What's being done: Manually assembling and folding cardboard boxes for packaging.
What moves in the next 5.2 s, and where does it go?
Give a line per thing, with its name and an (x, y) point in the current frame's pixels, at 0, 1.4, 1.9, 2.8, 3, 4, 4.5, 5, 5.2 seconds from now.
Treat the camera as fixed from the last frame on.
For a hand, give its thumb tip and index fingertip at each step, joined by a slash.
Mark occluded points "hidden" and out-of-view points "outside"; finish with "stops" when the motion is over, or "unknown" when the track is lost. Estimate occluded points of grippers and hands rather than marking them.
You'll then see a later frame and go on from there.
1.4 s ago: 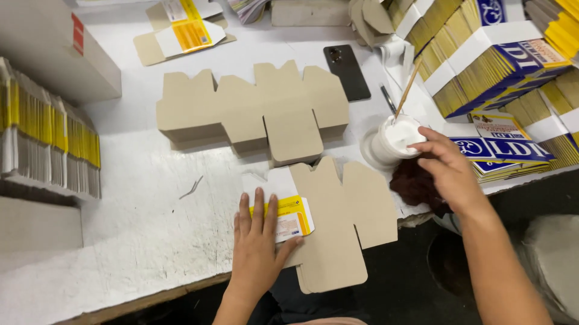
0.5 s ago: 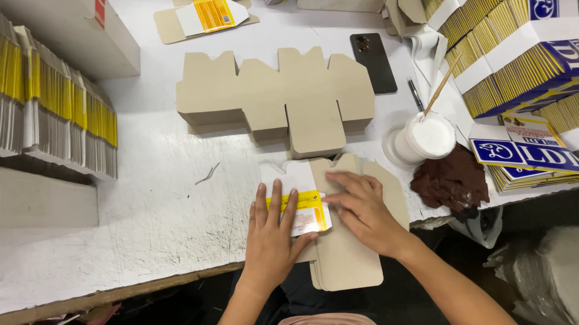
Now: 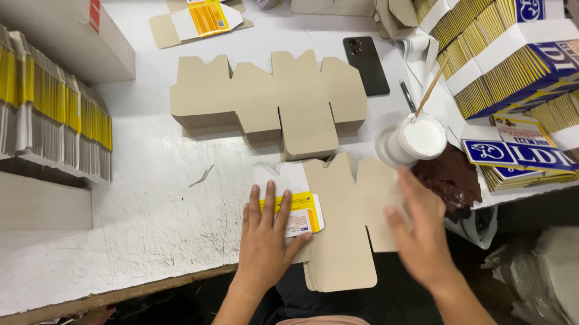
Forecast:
die-cut cardboard box blank: (327, 219) (311, 223) hidden hidden hidden hidden hidden hidden hidden
die-cut cardboard box blank: (271, 93) (272, 97) (305, 231) (319, 225) (320, 224) (311, 222) (313, 222) (311, 224) hidden
die-cut cardboard box blank: hidden hidden (272, 97) (272, 97) (272, 97) (272, 97) (272, 97) (273, 101) (294, 220)
left hand: (311, 236)/(286, 192) (331, 244)/(319, 204) (330, 250)/(315, 210) (303, 240)/(284, 196) (303, 238)/(284, 195) (303, 240)/(283, 196) (334, 243)/(321, 203) (333, 245)/(319, 206) (326, 245)/(319, 216)
right hand: (396, 204)/(403, 174) (310, 146)/(298, 97) (346, 257)/(341, 216) (336, 216)/(314, 203) (336, 214)/(314, 199) (334, 227)/(336, 189) (335, 196)/(337, 155) (343, 135)/(346, 94) (374, 268)/(347, 231)

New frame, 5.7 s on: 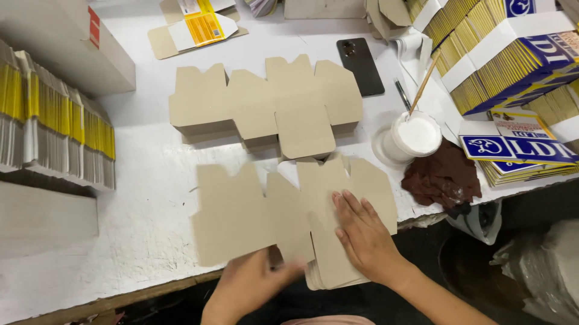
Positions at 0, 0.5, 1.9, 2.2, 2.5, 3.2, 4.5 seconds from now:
die-cut cardboard box blank: (299, 215) (328, 220) (329, 219) (327, 217) (322, 218) (324, 217) (313, 218)
left hand: (306, 263)/(290, 232) (310, 234)/(279, 192) (311, 233)/(280, 192) (311, 233)/(285, 191) (310, 232)/(288, 192) (310, 231)/(288, 190) (330, 239)/(310, 197)
right hand: (339, 231)/(340, 195) (405, 160)/(422, 128) (413, 161)/(432, 134) (410, 184)/(398, 171) (330, 207)/(316, 193) (352, 242)/(329, 228) (331, 208)/(333, 175)

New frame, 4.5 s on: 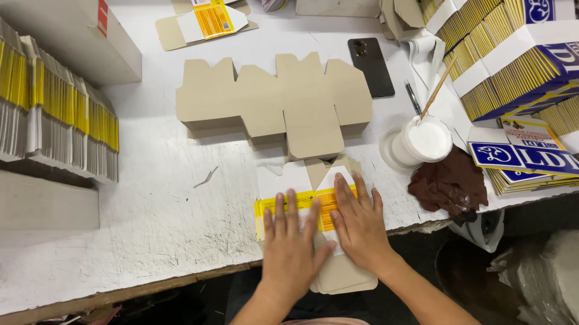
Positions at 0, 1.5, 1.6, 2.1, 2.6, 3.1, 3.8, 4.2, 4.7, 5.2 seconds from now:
die-cut cardboard box blank: (278, 96) (304, 216) (305, 220) (327, 224) (326, 223) (328, 222) (319, 221) (316, 223) (317, 222) (318, 227)
left hand: (334, 244)/(314, 200) (327, 252)/(321, 233) (322, 279)/(321, 249) (308, 239)/(283, 193) (309, 237)/(291, 196) (308, 237)/(290, 196) (326, 238)/(311, 199) (315, 242)/(298, 194) (313, 234)/(291, 193) (338, 249)/(326, 206)
right hand: (335, 212)/(338, 179) (349, 236)/(355, 198) (348, 235)/(354, 198) (352, 226)/(344, 189) (342, 211)/(320, 197) (413, 215)/(411, 175) (341, 224)/(345, 188) (341, 224)/(347, 188) (337, 227)/(348, 187) (323, 165)/(321, 119)

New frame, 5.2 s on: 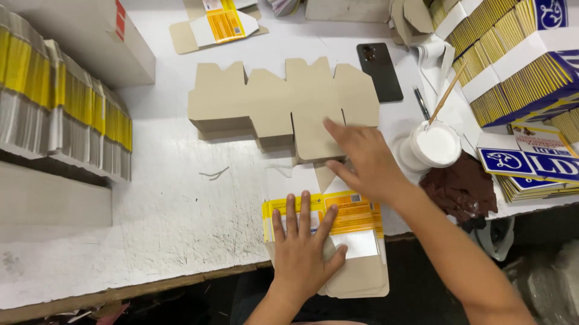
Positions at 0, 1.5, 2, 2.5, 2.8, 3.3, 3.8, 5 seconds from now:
die-cut cardboard box blank: (287, 100) (341, 223) (342, 223) (338, 222) (337, 223) (338, 223) (329, 224) (321, 226)
die-cut cardboard box blank: hidden (286, 101) (286, 101) (286, 101) (286, 101) (286, 101) (286, 101) (289, 117)
left hand: (343, 248)/(332, 205) (312, 231)/(292, 196) (322, 238)/(294, 194) (322, 237)/(304, 196) (323, 237)/(303, 197) (321, 236)/(303, 196) (320, 237)/(302, 197) (345, 247)/(331, 206)
right hand: (329, 165)/(328, 119) (421, 169)/(441, 138) (425, 169)/(442, 140) (360, 217)/(346, 204) (349, 213)/(335, 202) (367, 250)/(344, 235) (358, 231)/(359, 186) (356, 168)/(342, 137)

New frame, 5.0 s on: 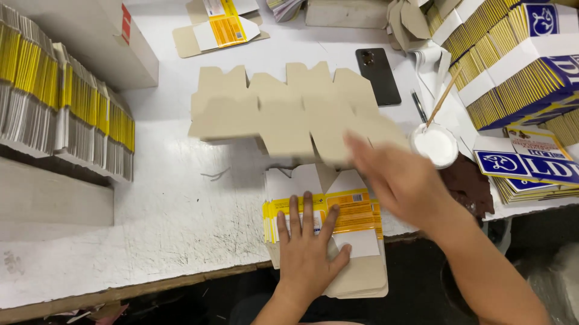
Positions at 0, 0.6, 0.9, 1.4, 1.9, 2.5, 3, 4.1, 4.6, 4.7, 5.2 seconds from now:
die-cut cardboard box blank: (297, 116) (316, 218) (335, 227) (337, 226) (339, 225) (327, 224) (327, 224) (328, 229) hidden hidden hidden
die-cut cardboard box blank: hidden (291, 100) (291, 100) (291, 100) (291, 100) (291, 100) (291, 100) (299, 105) (321, 220) (321, 218) (342, 230)
left hand: (347, 247)/(334, 205) (329, 278)/(320, 245) (321, 250)/(290, 195) (318, 240)/(298, 196) (318, 239)/(298, 195) (318, 237)/(298, 196) (318, 236)/(298, 196) (347, 251)/(339, 209) (339, 255)/(331, 234) (331, 274)/(329, 251) (313, 235)/(302, 198)
right hand: (362, 167)/(349, 137) (349, 228)/(347, 193) (357, 227)/(360, 181) (354, 215)/(332, 201) (411, 223)/(400, 195) (350, 224)/(351, 188) (348, 227)/(349, 190) (352, 142)/(339, 115) (351, 238)/(350, 202) (353, 235)/(352, 201) (420, 173)/(436, 140)

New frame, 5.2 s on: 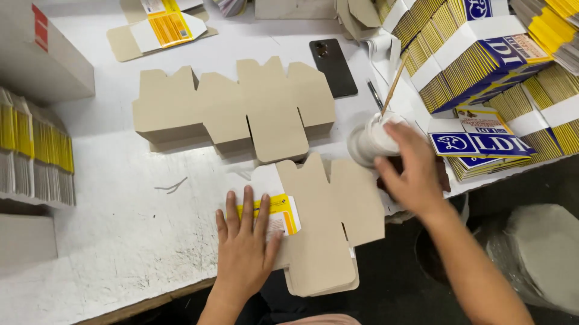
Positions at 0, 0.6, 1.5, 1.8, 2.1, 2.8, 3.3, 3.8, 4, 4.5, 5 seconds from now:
die-cut cardboard box blank: (306, 224) (307, 221) (310, 221) (310, 221) (310, 221) (308, 220) (302, 220) (300, 220) (301, 219) (292, 220) (287, 222)
wooden glue stick: (394, 84) (407, 106) (417, 75) stops
left hand: (278, 233)/(263, 196) (275, 229)/(260, 194) (285, 232)/(259, 194) (290, 235)/(267, 196) (290, 236)/(266, 196) (287, 235)/(264, 195) (287, 235)/(266, 195) (289, 235)/(268, 196) (289, 233)/(268, 194) (288, 232)/(266, 194) (311, 243)/(289, 198)
right hand: (378, 160)/(389, 126) (404, 96)/(405, 76) (425, 73)/(444, 47) (388, 152)/(399, 125) (383, 155)/(394, 131) (408, 155)/(406, 142) (313, 212)/(299, 199) (309, 204)/(293, 193) (324, 230)/(301, 218) (338, 231)/(336, 180) (309, 215)/(304, 181)

